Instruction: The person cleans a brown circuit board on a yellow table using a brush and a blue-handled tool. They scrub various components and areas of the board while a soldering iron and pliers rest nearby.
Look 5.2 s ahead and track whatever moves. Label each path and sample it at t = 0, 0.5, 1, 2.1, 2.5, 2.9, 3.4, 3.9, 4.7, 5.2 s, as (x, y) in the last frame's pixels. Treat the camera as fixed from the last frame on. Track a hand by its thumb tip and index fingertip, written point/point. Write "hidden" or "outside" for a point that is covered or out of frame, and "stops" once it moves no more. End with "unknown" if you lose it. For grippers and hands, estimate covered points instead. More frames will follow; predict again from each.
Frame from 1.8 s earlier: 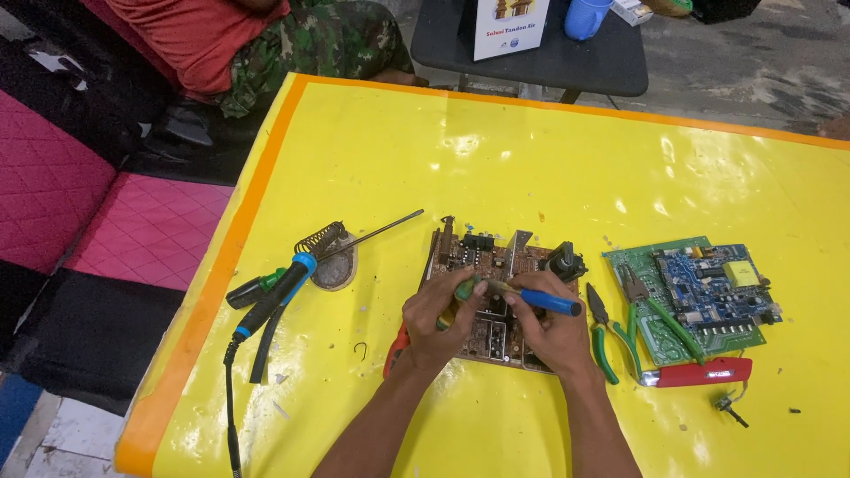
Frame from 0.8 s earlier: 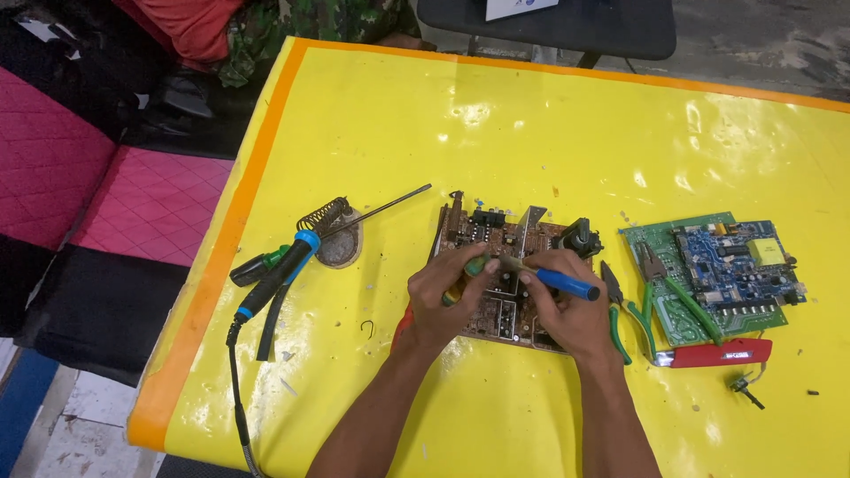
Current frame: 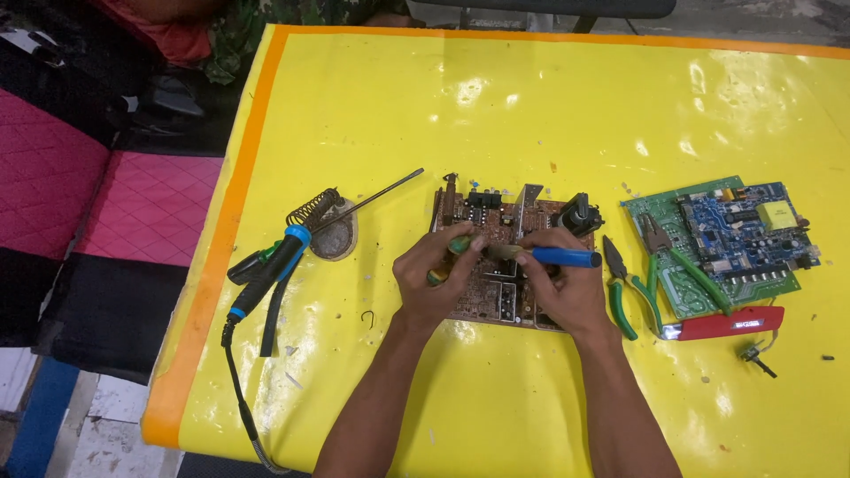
right hand: (520, 250)/(521, 243) (527, 251)/(525, 244) (517, 253)/(516, 245) (519, 244)/(521, 234) (515, 249)/(516, 243) (521, 250)/(518, 248) (509, 258)/(507, 253) (513, 256)/(511, 250) (521, 249)/(519, 247) (523, 246)/(525, 240)

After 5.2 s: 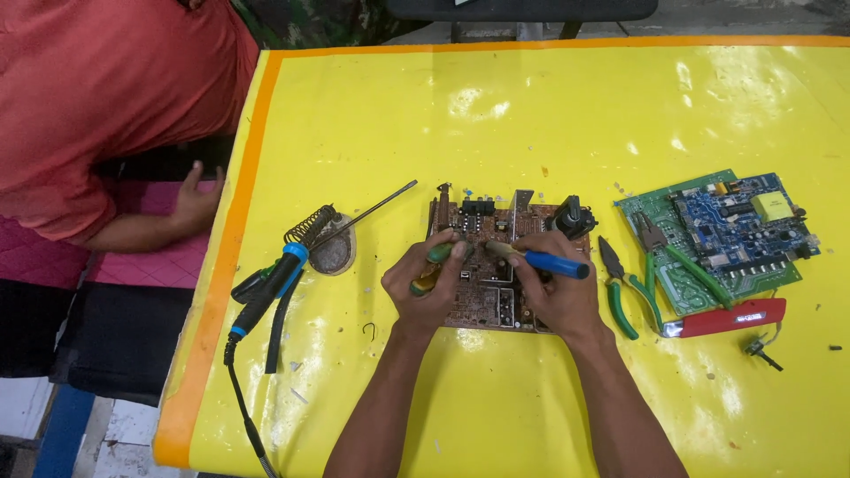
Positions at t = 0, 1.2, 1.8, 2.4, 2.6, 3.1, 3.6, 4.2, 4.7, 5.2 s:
blue-handled brush: (537, 259) (538, 257) (539, 255) (534, 257) (535, 256) (538, 258) (632, 252) (598, 234) (582, 237) (584, 236)
green and yellow screwdriver: (438, 255) (447, 260) (449, 259) (451, 262) (450, 263) (452, 264) (450, 263) (447, 263) (443, 262) (413, 254)
left hand: (461, 246)/(454, 236) (465, 250)/(456, 236) (466, 251)/(456, 237) (468, 253)/(458, 238) (469, 253)/(457, 240) (470, 254)/(459, 240) (471, 255)/(460, 241) (463, 253)/(453, 241) (462, 252)/(450, 239) (429, 240)/(419, 227)
right hand: (513, 252)/(515, 245) (516, 250)/(515, 245) (518, 245)/(517, 240) (513, 249)/(512, 244) (514, 248)/(513, 238) (518, 248)/(517, 243) (609, 233)/(603, 236) (577, 221)/(577, 222) (560, 226)/(563, 221) (568, 223)/(568, 217)

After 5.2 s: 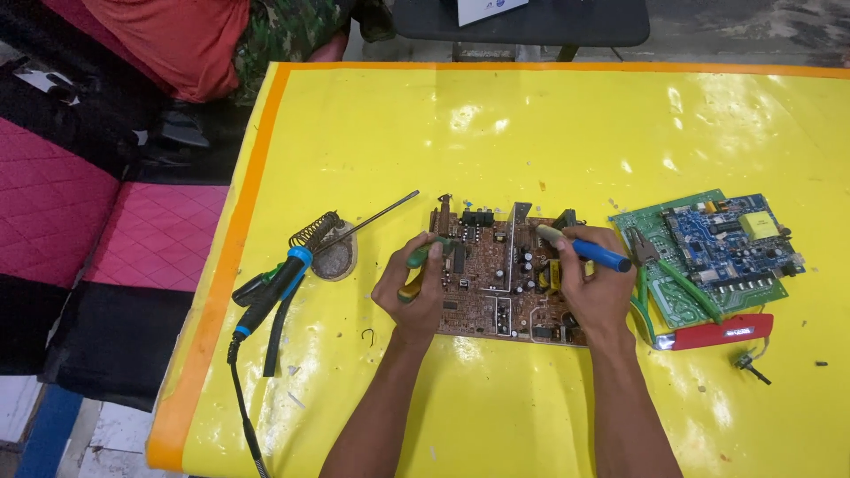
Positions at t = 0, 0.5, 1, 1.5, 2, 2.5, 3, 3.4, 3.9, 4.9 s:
blue-handled brush: (583, 248) (582, 248) (581, 250) (584, 250) (571, 258) (576, 264) (593, 266) (623, 253) stops
right hand: (568, 235)/(568, 229) (563, 239)/(565, 234) (563, 237)/(565, 235) (566, 237)/(564, 236) (550, 247)/(550, 253) (554, 257)/(557, 263) (570, 253)/(569, 261) (608, 243)/(603, 257) (618, 242)/(610, 250) (612, 248)/(606, 257)

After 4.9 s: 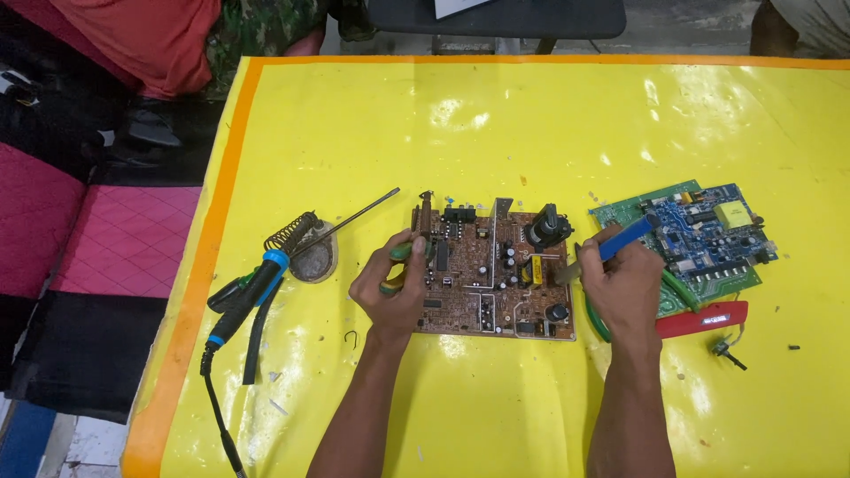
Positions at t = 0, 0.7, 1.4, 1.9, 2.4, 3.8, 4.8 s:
blue-handled brush: (607, 248) (607, 246) (600, 242) (565, 247) (555, 245) (566, 245) (584, 251)
green and yellow screwdriver: (400, 255) (400, 255) (401, 254) (405, 258) (404, 255) (441, 272) (444, 272)
left hand: (417, 242)/(408, 228) (419, 242)/(408, 229) (420, 244)/(409, 231) (423, 245)/(412, 235) (423, 244)/(411, 231) (461, 263)/(449, 248) (464, 265)/(454, 250)
right hand: (590, 242)/(585, 251) (596, 240)/(584, 250) (585, 229)/(579, 236) (546, 234)/(544, 232) (531, 233)/(538, 226) (546, 234)/(551, 236) (563, 235)/(562, 242)

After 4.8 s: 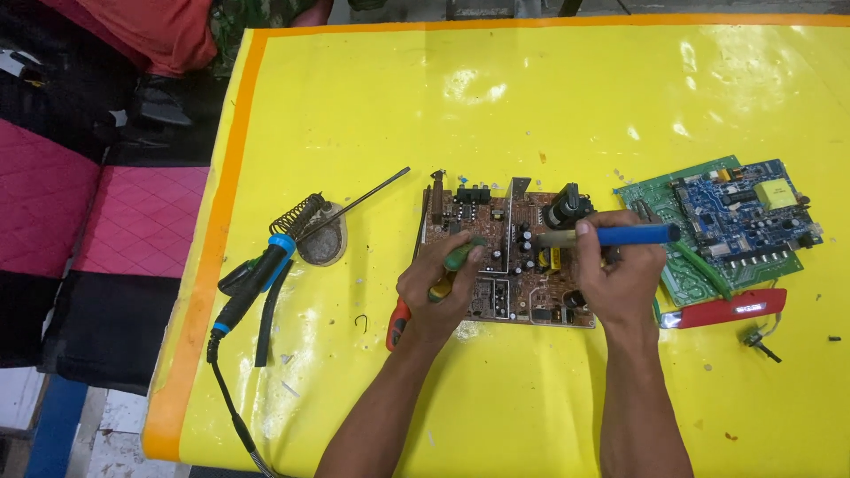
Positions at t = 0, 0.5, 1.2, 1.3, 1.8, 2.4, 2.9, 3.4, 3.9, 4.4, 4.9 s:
blue-handled brush: (608, 236) (577, 244) (568, 243) (579, 241) (578, 258) (580, 256) (579, 253) (585, 254) (605, 250) (640, 245) (642, 242)
green and yellow screwdriver: (456, 259) (460, 259) (458, 259) (455, 258) (435, 250) (437, 248) (440, 249) (460, 261) (446, 251) stops
left hand: (477, 252)/(466, 236) (483, 253)/(472, 238) (479, 251)/(468, 235) (478, 250)/(467, 234) (461, 243)/(455, 230) (464, 244)/(458, 231) (467, 246)/(461, 234) (488, 257)/(482, 241) (472, 249)/(464, 231) stops
right hand: (585, 219)/(584, 226) (554, 235)/(555, 245) (545, 237)/(545, 239) (557, 232)/(558, 241) (547, 252)/(550, 261) (551, 253)/(550, 256) (551, 251)/(551, 252) (558, 250)/(557, 260) (579, 248)/(574, 258) (614, 242)/(607, 260) (621, 236)/(615, 253)

